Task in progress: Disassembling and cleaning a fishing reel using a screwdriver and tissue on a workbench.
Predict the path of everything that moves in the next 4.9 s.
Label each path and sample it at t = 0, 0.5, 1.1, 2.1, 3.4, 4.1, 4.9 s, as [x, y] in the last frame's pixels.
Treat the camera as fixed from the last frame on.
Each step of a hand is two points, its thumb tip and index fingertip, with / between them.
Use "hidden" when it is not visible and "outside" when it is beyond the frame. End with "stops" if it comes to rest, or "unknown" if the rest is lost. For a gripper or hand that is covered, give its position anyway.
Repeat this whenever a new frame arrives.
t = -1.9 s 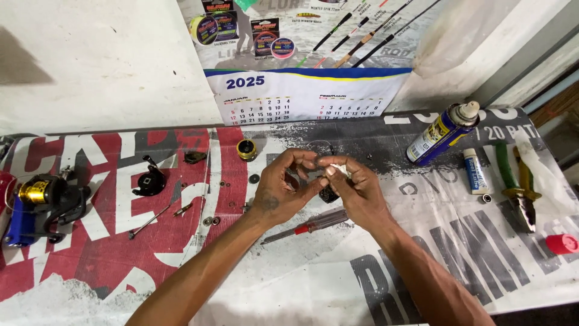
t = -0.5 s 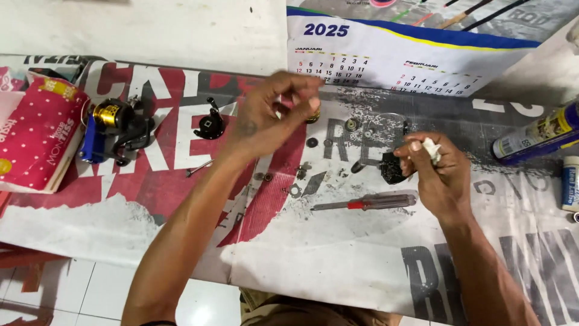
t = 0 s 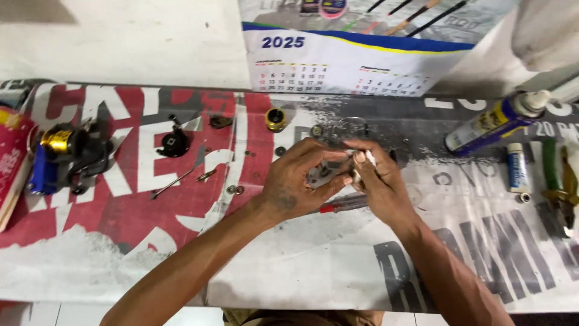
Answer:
crumpled white tissue: [364, 163] [369, 159] [362, 152] [364, 152] [373, 156] [377, 155] hidden
left hand: [348, 175]/[347, 152] [361, 159]/[368, 145] [341, 158]/[356, 141] [332, 169]/[348, 146] [353, 164]/[361, 152] [357, 163]/[362, 149] [306, 180]/[346, 152]
right hand: [359, 155]/[344, 145] [373, 163]/[364, 120] [369, 156]/[366, 141] [363, 159]/[366, 140] [360, 163]/[359, 157] [363, 160]/[366, 150] [361, 161]/[361, 154]

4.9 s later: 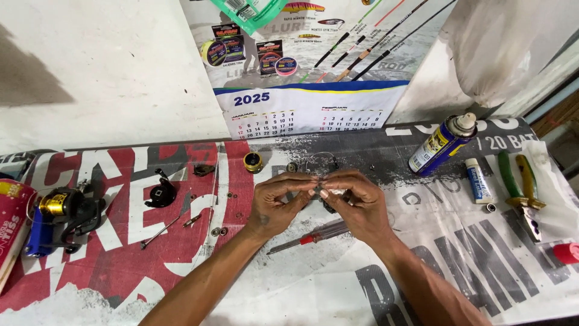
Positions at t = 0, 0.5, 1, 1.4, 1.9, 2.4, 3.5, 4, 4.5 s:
crumpled white tissue: hidden hidden [335, 190] [334, 186] hidden hidden [240, 215] [319, 219] [377, 226]
screwdriver shaft with red collar: [307, 240] [307, 240] [307, 240] [307, 240] [307, 240] [296, 246] [353, 235] [469, 195] [463, 182]
left hand: [275, 211]/[311, 182] [315, 191]/[315, 176] [314, 190]/[313, 169] [306, 187]/[309, 169] [276, 160]/[282, 155] [262, 183]/[266, 174] [267, 200]/[267, 185] [349, 216]/[352, 201] [410, 223]/[416, 212]
right hand: [325, 189]/[323, 183] [325, 191]/[324, 183] [324, 190]/[324, 179] [322, 187]/[325, 177] [291, 207]/[275, 193] [295, 245]/[294, 245] [348, 242]/[347, 232] [468, 197]/[470, 205] [464, 187]/[469, 195]

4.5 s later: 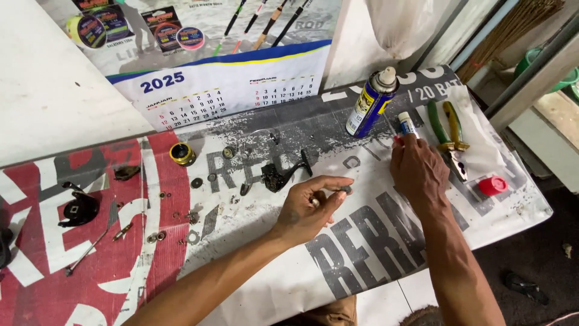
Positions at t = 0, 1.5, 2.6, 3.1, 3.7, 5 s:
crumpled white tissue: [316, 200] [250, 197] [180, 199] [171, 206] [177, 205] [180, 207]
small dark metal gear: hidden [280, 180] [208, 174] [199, 180] [205, 181] [208, 183]
screwdriver shaft with red collar: [398, 139] [419, 169] [453, 102] [333, 187] [249, 195] [254, 193]
blue and yellow spray can: [371, 104] [371, 104] [403, 124] [380, 128] stops
left hand: [345, 191]/[351, 179] [276, 188]/[283, 173] [204, 185]/[208, 166] [197, 189]/[192, 173] [204, 188]/[201, 176] [211, 190]/[205, 176]
right hand: [398, 145]/[404, 151] [406, 180]/[415, 169] [397, 114]/[445, 102] [313, 162]/[280, 174] [215, 192]/[212, 181] [217, 190]/[217, 187]

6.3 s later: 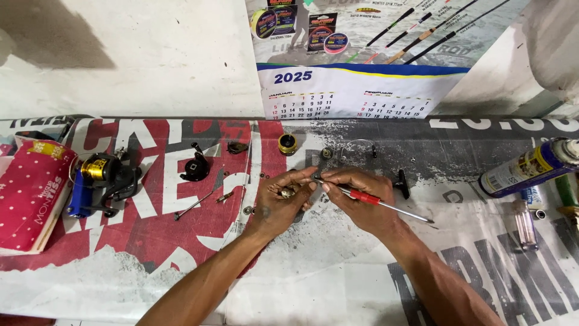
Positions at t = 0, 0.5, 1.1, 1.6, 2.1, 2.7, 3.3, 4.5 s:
screwdriver shaft with red collar: [365, 197] [363, 201] [364, 207] [360, 210] [361, 207] [361, 205] [366, 199] [364, 207]

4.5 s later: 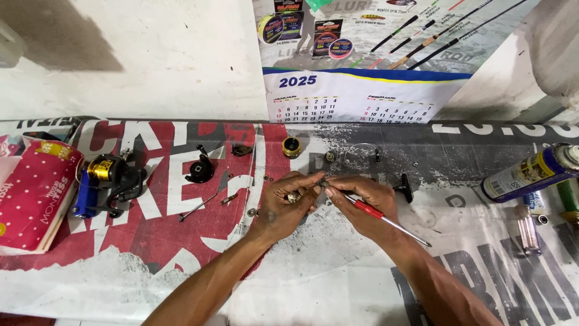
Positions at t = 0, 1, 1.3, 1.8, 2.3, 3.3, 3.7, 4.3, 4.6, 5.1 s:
screwdriver shaft with red collar: [368, 209] [373, 204] [367, 209] [372, 206] [375, 204] [368, 207] [371, 203] [372, 197] [378, 193] [371, 209]
left hand: [319, 189]/[320, 174] [320, 190]/[317, 176] [320, 188]/[317, 176] [321, 190]/[319, 176] [315, 187]/[316, 172] [320, 191]/[319, 175] [322, 190]/[320, 175] [320, 192]/[320, 180] [311, 180]/[316, 176] [313, 184]/[313, 170]
right hand: [327, 191]/[330, 186] [333, 186]/[335, 185] [335, 186]/[329, 193] [332, 188]/[333, 192] [335, 183]/[336, 188] [330, 186]/[330, 189] [332, 184]/[332, 190] [331, 183]/[330, 189] [341, 177]/[336, 180] [330, 190]/[335, 177]

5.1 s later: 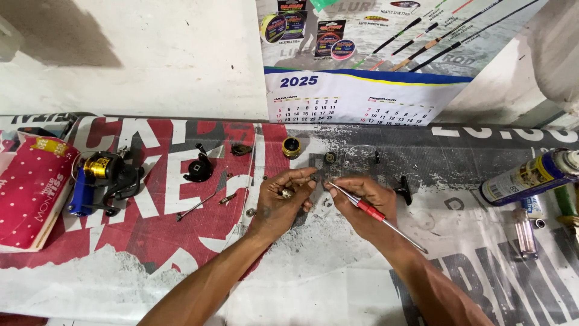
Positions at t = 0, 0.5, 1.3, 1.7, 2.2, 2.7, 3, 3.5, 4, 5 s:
screwdriver shaft with red collar: [371, 211] [367, 212] [375, 197] [378, 193] [368, 211] [375, 197] [374, 202] [367, 215] [377, 199] [375, 203]
right hand: [331, 192]/[336, 179] [328, 191]/[331, 186] [332, 185]/[332, 180] [335, 180]/[334, 177] [327, 188]/[329, 183] [333, 184]/[330, 184] [330, 185]/[329, 182] [325, 191]/[323, 187] [332, 185]/[330, 182] [333, 183]/[331, 179]

